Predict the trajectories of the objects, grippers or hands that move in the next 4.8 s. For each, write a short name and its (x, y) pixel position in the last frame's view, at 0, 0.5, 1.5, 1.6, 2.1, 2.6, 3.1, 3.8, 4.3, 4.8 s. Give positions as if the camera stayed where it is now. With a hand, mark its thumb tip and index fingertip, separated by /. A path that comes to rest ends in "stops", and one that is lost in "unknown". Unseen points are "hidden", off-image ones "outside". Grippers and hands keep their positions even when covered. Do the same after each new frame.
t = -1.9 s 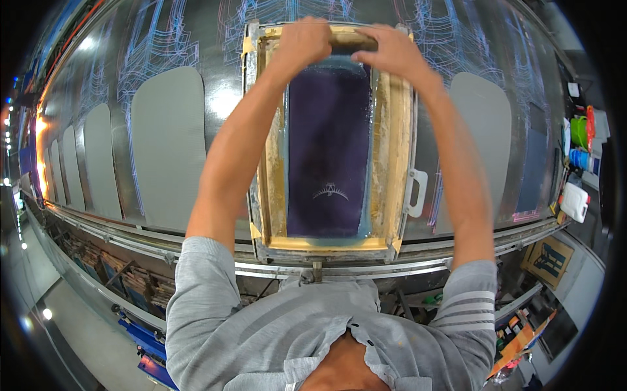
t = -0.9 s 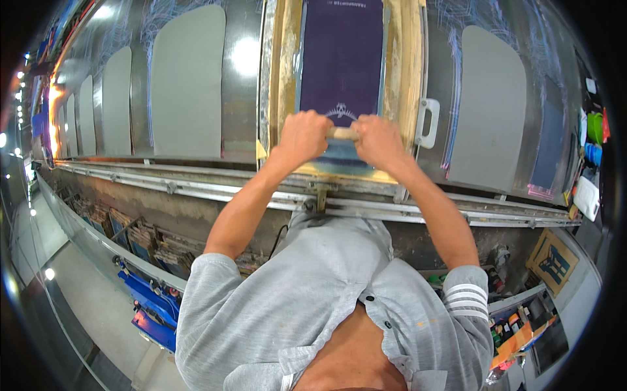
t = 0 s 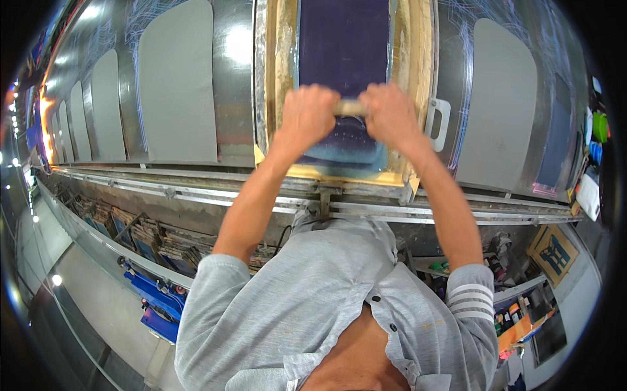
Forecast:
wooden screen printing frame with purple mesh: (345, 54) (345, 54) (345, 54) (345, 54) (328, 70) (183, 85) (171, 93) (155, 78) stops
wooden-handled squeegee: (350, 109) (357, 27) (344, 166) (344, 162) (340, 168) (200, 155) (194, 158) (192, 1) (195, 33) (193, 124)
left hand: (323, 106)/(334, 103) (330, 25)/(335, 23) (324, 164)/(334, 155) (321, 163)/(333, 152) (316, 168)/(324, 160) (183, 158)/(193, 149) (181, 167)/(186, 158) (185, 8)/(191, 2) (179, 39)/(189, 33) (179, 127)/(186, 122)
right hand: (373, 109)/(369, 108) (382, 32)/(372, 26) (356, 172)/(361, 154) (374, 142)/(387, 112) (454, 80)/(451, 80) (279, 66)/(286, 68) (267, 63)/(274, 64) (194, 1)/outside (207, 31)/(207, 27) (205, 125)/(204, 122)

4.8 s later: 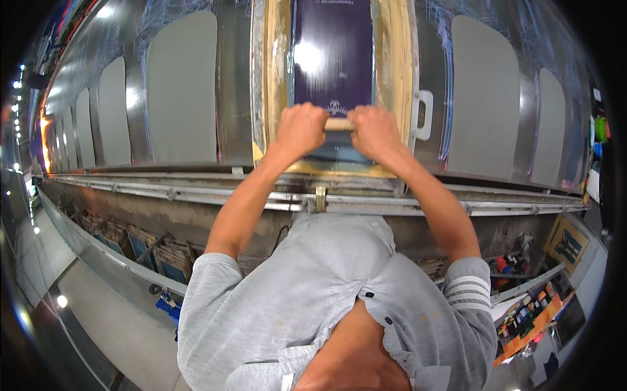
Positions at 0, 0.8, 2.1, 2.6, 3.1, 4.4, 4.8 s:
wooden screen printing frame with purple mesh: (334, 54) (334, 54) (334, 54) (331, 73) (278, 65) (180, 84) (180, 84)
wooden-handled squeegee: (338, 125) (340, 64) (338, 94) (340, 153) (308, 153) (192, 82) (196, 1)
left hand: (315, 126)/(323, 122) (318, 67)/(322, 64) (316, 94)/(326, 90) (317, 156)/(327, 148) (280, 158)/(290, 146) (182, 89)/(186, 81) (185, 8)/(190, 4)
right hand: (359, 127)/(356, 124) (361, 61)/(355, 62) (358, 92)/(354, 89) (401, 100)/(414, 87) (404, 65)/(402, 73) (250, 66)/(261, 59) (202, 4)/outside

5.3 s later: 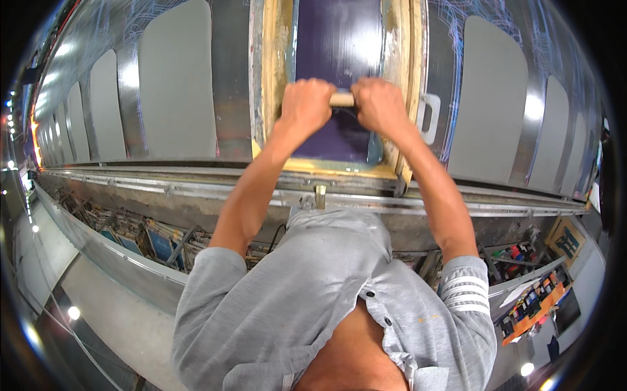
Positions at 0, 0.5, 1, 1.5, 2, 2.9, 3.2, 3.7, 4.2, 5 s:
wooden screen printing frame with purple mesh: (338, 54) (338, 54) (338, 54) (338, 54) (338, 54) (338, 54) (336, 69) (280, 41) (269, 50) (262, 45)
wooden-handled squeegee: (341, 100) (342, 47) outside (337, 152) outside (333, 157) (341, 156) (287, 162) (260, 167) outside
left hand: (323, 100)/(329, 98) (317, 48)/(329, 45) outside (320, 149)/(328, 145) outside (319, 157)/(325, 152) (319, 158)/(329, 148) (267, 166)/(278, 148) (234, 174)/(249, 158) outside
right hand: (366, 103)/(361, 100) (366, 53)/(362, 51) (368, 1)/outside (358, 152)/(354, 148) outside (365, 135)/(373, 115) (432, 80)/(432, 84) (413, 62)/(409, 64) (385, 66)/(384, 72) outside

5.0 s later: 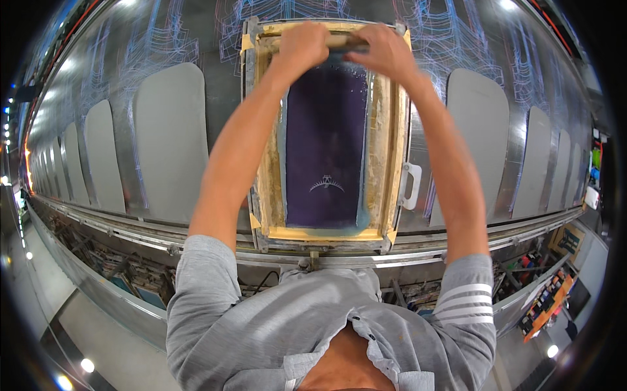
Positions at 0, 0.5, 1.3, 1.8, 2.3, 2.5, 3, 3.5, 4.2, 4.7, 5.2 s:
wooden screen printing frame with purple mesh: (327, 137) (327, 137) (327, 137) (327, 137) (327, 137) (327, 137) (327, 137) (327, 137) (211, 141) (181, 148) (179, 142)
wooden-handled squeegee: (337, 42) (331, 123) (336, 39) (330, 162) (333, 138) (338, 44) (331, 120) (328, 227) (229, 224) (196, 220) (193, 194)
left hand: (316, 47)/(324, 41) (316, 124)/(319, 122) (319, 48)/(326, 44) (314, 163)/(319, 160) (315, 141)/(320, 137) (318, 49)/(326, 46) (312, 122)/(321, 117) (312, 230)/(320, 219) (216, 226)/(221, 215) (182, 222)/(188, 212) (183, 198)/(188, 186)
right hand: (351, 53)/(357, 38) (354, 122)/(351, 122) (359, 46)/(356, 45) (352, 162)/(348, 161) (356, 140)/(353, 138) (360, 50)/(357, 49) (353, 119)/(350, 121) (388, 173)/(398, 161) (311, 140)/(314, 144) (263, 142)/(272, 144) (265, 142)/(276, 141)

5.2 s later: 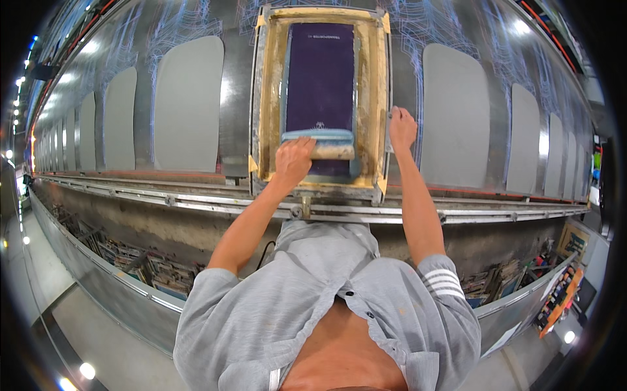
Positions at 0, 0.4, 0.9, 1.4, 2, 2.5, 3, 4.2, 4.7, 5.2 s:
wooden screen printing frame with purple mesh: (319, 100) (319, 100) (319, 100) (319, 100) (319, 100) (319, 100) (319, 100) (321, 97) (219, 91) (212, 100)
wooden-handled squeegee: (319, 149) (332, 25) (330, 68) (324, 148) (331, 34) (324, 176) (332, 19) (325, 175) (226, 171) (208, 172)
left hand: (304, 152)/(314, 140) (316, 28)/(320, 26) (313, 71)/(319, 69) (308, 147)/(313, 147) (315, 35)/(319, 34) (308, 173)/(316, 168) (318, 23)/(320, 21) (308, 178)/(317, 169) (214, 173)/(222, 163) (194, 174)/(202, 166)
right hand: (397, 109)/(398, 111) (353, 30)/(358, 19) (345, 71)/(343, 70) (342, 148)/(339, 147) (347, 38)/(344, 38) (341, 174)/(338, 171) (350, 25)/(344, 22) (404, 104)/(406, 108) (303, 95)/(308, 100) (280, 101)/(285, 108)

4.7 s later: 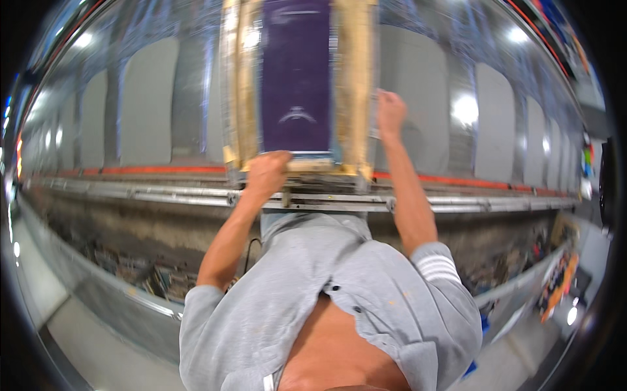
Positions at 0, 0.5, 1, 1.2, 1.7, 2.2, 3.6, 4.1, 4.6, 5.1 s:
wooden screen printing frame with purple mesh: (297, 73) (279, 83) (273, 77) (273, 77) (273, 77) (273, 77) (273, 77) (273, 77) (273, 77) (274, 87)
wooden-handled squeegee: (297, 164) (269, 165) (278, 79) (287, 18) (282, 61) (275, 140) (276, 119) (292, 10) (275, 149) (275, 161)
left hand: (282, 166)/(292, 156) (250, 168)/(262, 158) (264, 86)/(269, 81) (277, 21)/(277, 22) (267, 60)/(271, 60) (256, 141)/(264, 139) (259, 118)/(264, 117) (276, 13)/(277, 13) (260, 146)/(263, 145) (259, 163)/(268, 156)
right hand: (381, 92)/(381, 97) (353, 95)/(354, 102) (336, 69)/(346, 62) (294, 23)/(300, 10) (296, 61)/(296, 59) (289, 141)/(287, 139) (291, 119)/(289, 116) (304, 16)/(305, 14) (289, 146)/(288, 144) (357, 93)/(361, 98)

